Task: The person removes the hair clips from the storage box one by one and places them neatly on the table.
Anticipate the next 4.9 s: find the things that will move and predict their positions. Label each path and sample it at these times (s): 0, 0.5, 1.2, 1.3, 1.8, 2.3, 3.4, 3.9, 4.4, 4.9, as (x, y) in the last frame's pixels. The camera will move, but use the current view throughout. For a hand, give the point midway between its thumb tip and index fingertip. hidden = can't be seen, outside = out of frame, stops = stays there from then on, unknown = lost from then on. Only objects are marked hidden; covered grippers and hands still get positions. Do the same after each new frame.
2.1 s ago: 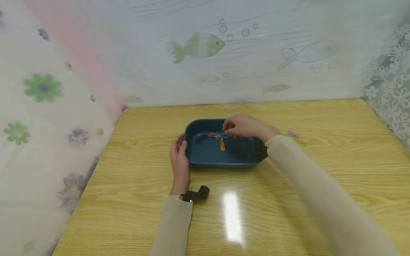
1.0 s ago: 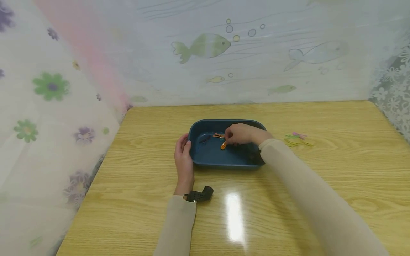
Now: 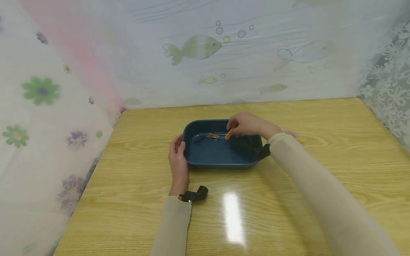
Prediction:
orange hair clip: (229, 134) (232, 132) (240, 133) (241, 133) (252, 132) (268, 131) (288, 128) (294, 131) (301, 133) (303, 136)
right hand: (228, 131) (234, 132) (243, 134) (244, 134) (254, 133) (270, 133) (288, 130) (296, 131) (304, 133) (305, 137)

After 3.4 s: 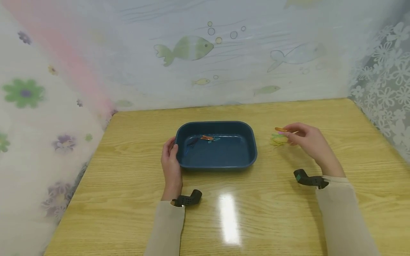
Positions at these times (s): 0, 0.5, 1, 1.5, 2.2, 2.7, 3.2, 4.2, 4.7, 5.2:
orange hair clip: (281, 129) (287, 132) (294, 134) (296, 137) stops
right hand: (282, 131) (289, 132) (297, 134) (298, 138) (297, 139) (297, 138) (300, 131) (283, 128) (269, 130) (262, 131)

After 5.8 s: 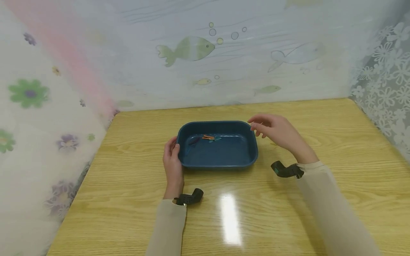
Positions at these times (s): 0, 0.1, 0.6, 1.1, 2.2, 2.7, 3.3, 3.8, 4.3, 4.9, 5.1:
light blue hair clip: (216, 139) (216, 139) (216, 139) (216, 139) (216, 139) (217, 141) (217, 145) (216, 143) (217, 139) (223, 138) (226, 136)
right hand: (248, 125) (244, 124) (228, 125) (218, 130) (215, 138) (219, 141) (219, 144) (220, 143) (220, 137) (220, 134) (220, 133)

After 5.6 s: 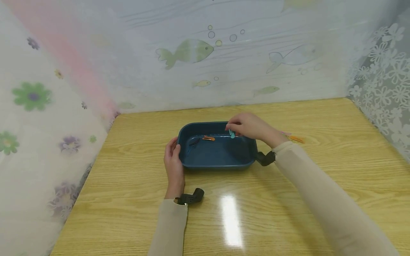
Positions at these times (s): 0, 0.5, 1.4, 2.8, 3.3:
light blue hair clip: (232, 134) (235, 135) (247, 140) (274, 130) hidden
right hand: (225, 129) (230, 127) (242, 133) (271, 130) unknown

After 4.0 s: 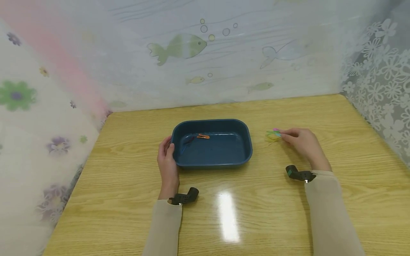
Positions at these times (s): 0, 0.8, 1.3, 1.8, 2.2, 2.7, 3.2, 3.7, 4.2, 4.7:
light blue hair clip: (277, 134) (283, 139) (283, 140) stops
right hand: (279, 133) (284, 139) (284, 139) (284, 138) (288, 134) (285, 131) (275, 126) (265, 125) (251, 131) (238, 136)

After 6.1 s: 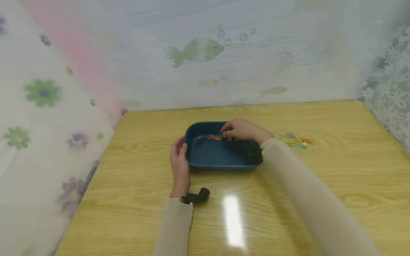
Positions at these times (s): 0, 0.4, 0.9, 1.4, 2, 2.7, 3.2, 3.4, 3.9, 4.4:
reddish-orange hair clip: (215, 138) (215, 138) (213, 140) (213, 140) (215, 138) (223, 135) (231, 130) (235, 129) (247, 128) (269, 127)
right hand: (220, 133) (216, 136) (213, 140) (215, 142) (216, 137) (223, 133) (229, 129) (234, 126) (246, 126) (266, 125)

